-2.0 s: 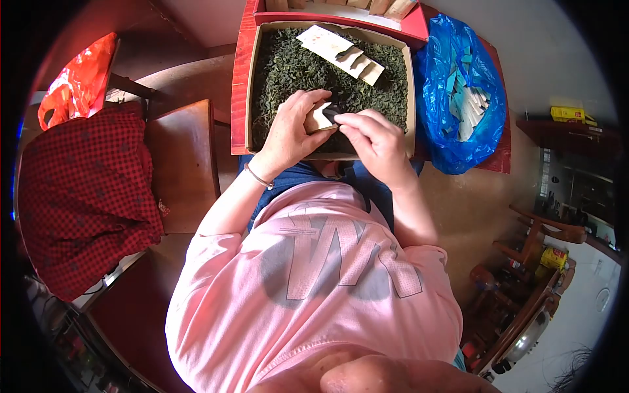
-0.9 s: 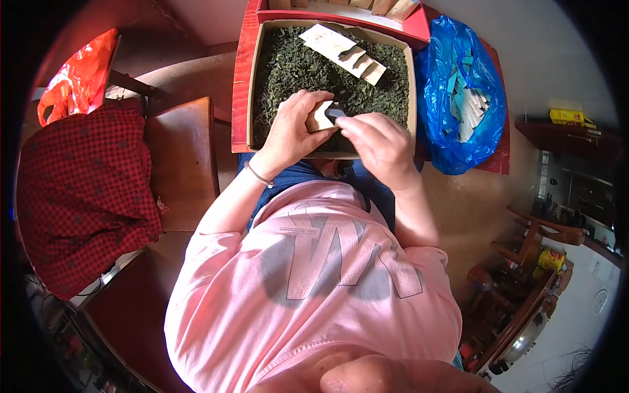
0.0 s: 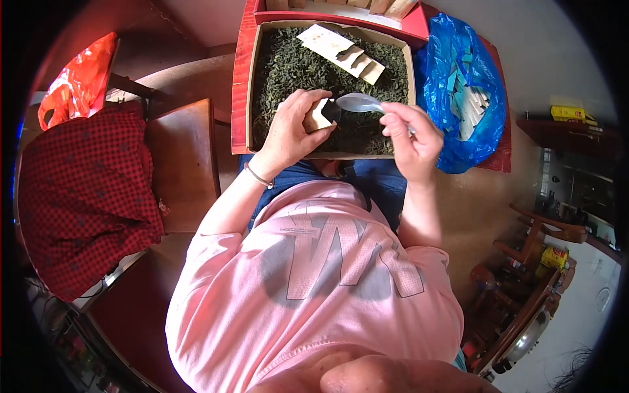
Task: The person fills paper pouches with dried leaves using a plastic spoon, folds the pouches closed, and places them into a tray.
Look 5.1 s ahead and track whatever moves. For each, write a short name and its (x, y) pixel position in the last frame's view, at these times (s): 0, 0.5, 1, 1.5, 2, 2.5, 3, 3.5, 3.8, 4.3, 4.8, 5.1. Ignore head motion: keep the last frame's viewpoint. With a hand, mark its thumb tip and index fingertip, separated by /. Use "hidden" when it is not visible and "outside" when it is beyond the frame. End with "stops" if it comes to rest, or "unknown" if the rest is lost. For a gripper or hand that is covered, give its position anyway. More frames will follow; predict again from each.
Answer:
clear plastic spoon: (370, 105) (361, 115) (358, 119) (377, 117) (380, 114) (379, 114) (377, 116) (406, 103) (391, 111) (377, 116) (352, 120) (351, 123)
tan paper pouch: (319, 115) (311, 112) (272, 105) (259, 30) outside outside stops
tan paper pouch: (324, 41) (324, 41) (324, 41) (324, 41) (324, 41) (324, 41) (331, 39) (338, 108) (342, 111) (345, 115) (341, 107) (341, 107)
left hand: (328, 125)/(329, 94) (318, 119)/(317, 84) (294, 107)/(279, 82) (260, 19)/(257, 11) outside outside (318, 52)/(342, 23) (340, 124)/(339, 85) (338, 126)/(341, 89) (344, 133)/(353, 95) (346, 124)/(345, 85) (346, 124)/(343, 85)
right hand: (387, 115)/(384, 104) (375, 118)/(370, 110) (373, 122)/(368, 115) (388, 123)/(387, 116) (389, 124)/(389, 117) (388, 123)/(388, 116) (385, 123)/(385, 116) (425, 114)/(419, 104) (410, 119)/(406, 110) (397, 111)/(384, 111) (358, 125)/(356, 118) (358, 121)/(351, 124)

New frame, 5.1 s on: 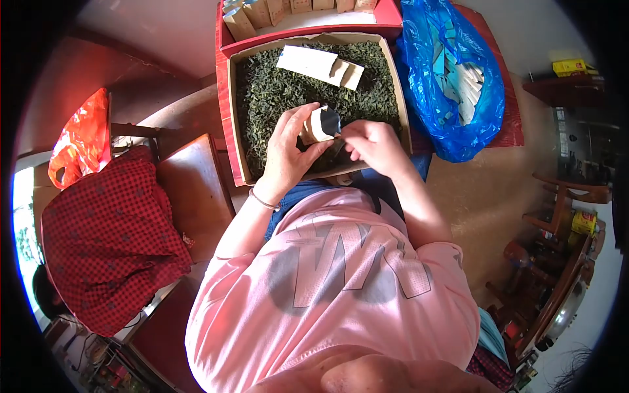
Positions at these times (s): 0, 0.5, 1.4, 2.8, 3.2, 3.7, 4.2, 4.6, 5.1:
clear plastic spoon: (338, 137) (367, 115) (335, 135) (334, 128) (339, 139) (359, 106) (348, 121) (336, 140) (372, 106)
right hand: (344, 133)/(339, 137) (395, 108)/(380, 107) (334, 146)/(330, 142) (340, 142)/(336, 133) (351, 130)/(344, 131) (388, 113)/(376, 102) (362, 127)/(358, 119) (344, 143)/(343, 144) (400, 104)/(387, 100)

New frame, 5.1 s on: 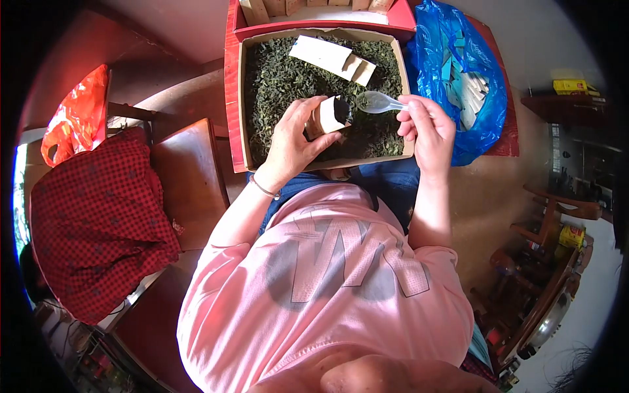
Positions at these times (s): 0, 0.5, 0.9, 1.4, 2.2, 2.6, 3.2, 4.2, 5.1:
clear plastic spoon: (384, 102) (375, 99) (346, 120) (349, 131) (364, 98) (372, 116) (328, 121) (353, 117) (361, 113)
right hand: (413, 103)/(399, 98) (399, 113)/(393, 100) (353, 132)/(348, 122) (362, 122)/(353, 124) (388, 118)/(380, 102) (397, 114)/(387, 107) (339, 138)/(336, 127) (367, 125)/(364, 116) (374, 125)/(373, 116)

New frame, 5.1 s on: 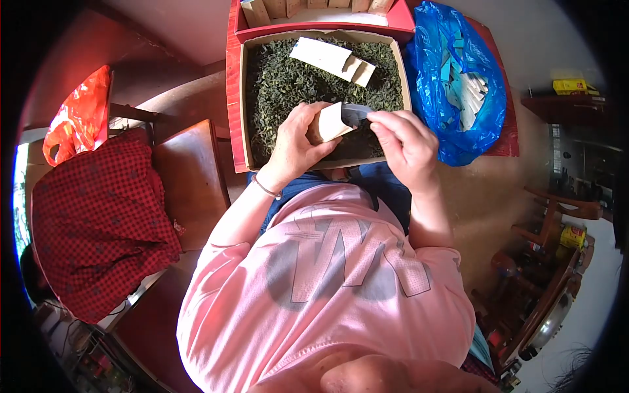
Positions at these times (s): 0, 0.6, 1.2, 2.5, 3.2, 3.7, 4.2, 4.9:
clear plastic spoon: (361, 112) (371, 112) (349, 121) (362, 122) (359, 110) (342, 120) (358, 118) (346, 118)
right hand: (373, 124)/(372, 115) (388, 125)/(386, 114) (351, 136)/(350, 127) (376, 110)/(370, 112) (379, 125)/(376, 114) (350, 136)/(348, 125) (377, 127)/(373, 117) (357, 137)/(355, 126)

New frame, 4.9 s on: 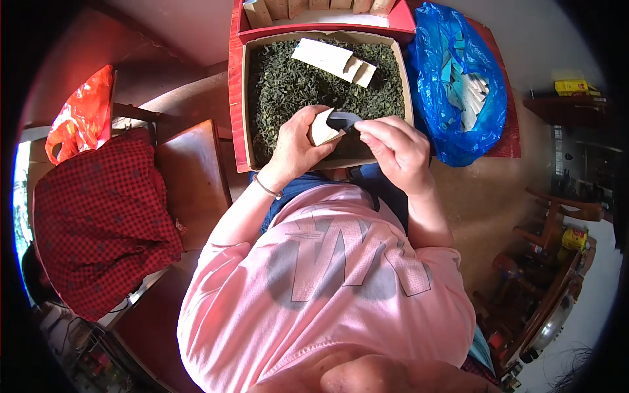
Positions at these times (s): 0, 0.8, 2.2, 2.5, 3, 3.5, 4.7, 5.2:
clear plastic spoon: (347, 118) (370, 109) (366, 125) (369, 128) (368, 127) (366, 128) (361, 127) (374, 112)
tan paper pouch: (325, 128) (314, 128) outside outside (308, 2) (304, 2) (276, 4) (276, 4)
tan paper pouch: (322, 56) (322, 56) (322, 56) (322, 56) (322, 56) (322, 56) (315, 56) (307, 104)
left hand: (336, 141)/(330, 111) (332, 138)/(326, 108) outside outside (306, 1)/outside outside (313, 75)/(321, 38) (313, 120)/(300, 87)
right hand: (358, 137)/(356, 125) (389, 116)/(383, 107) (377, 126)/(373, 121) (379, 129)/(375, 124) (377, 128)/(372, 123) (377, 129)/(372, 124) (371, 126)/(367, 122) (395, 117)/(388, 109)

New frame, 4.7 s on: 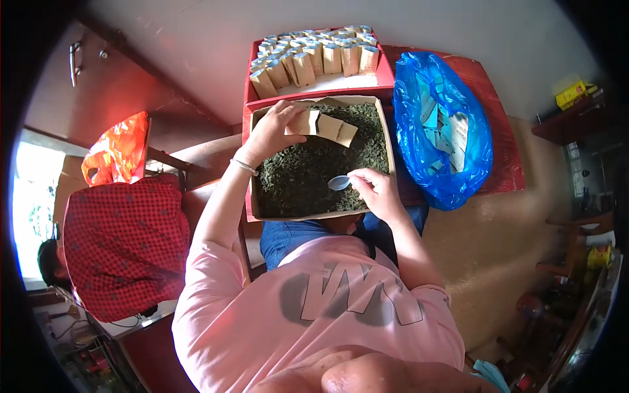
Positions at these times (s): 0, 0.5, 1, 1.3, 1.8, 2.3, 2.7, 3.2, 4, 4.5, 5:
clear plastic spoon: (344, 182) (340, 167) (319, 170) (317, 170) (324, 185) (343, 167) (312, 168) (328, 173) (339, 155) (330, 162) (328, 188)
tan paper pouch: (303, 123) (297, 164) (305, 170) (303, 173) stops
left hand: (302, 139)/(305, 107) (303, 178)/(289, 151) (308, 183)/(296, 155) (309, 186)/(300, 157) (307, 184)/(296, 153) (309, 185)/(300, 157) (310, 186)/(299, 155) (308, 183)/(293, 152) stops
right hand: (352, 180)/(349, 176) (357, 169)/(352, 163) (329, 173)/(327, 165) (330, 163)/(326, 162) (328, 182)/(328, 178) (359, 158)/(353, 160) (326, 180)/(321, 171) (336, 179)/(335, 172) (358, 155)/(349, 151) (342, 169)/(340, 161) (337, 177)/(335, 180)

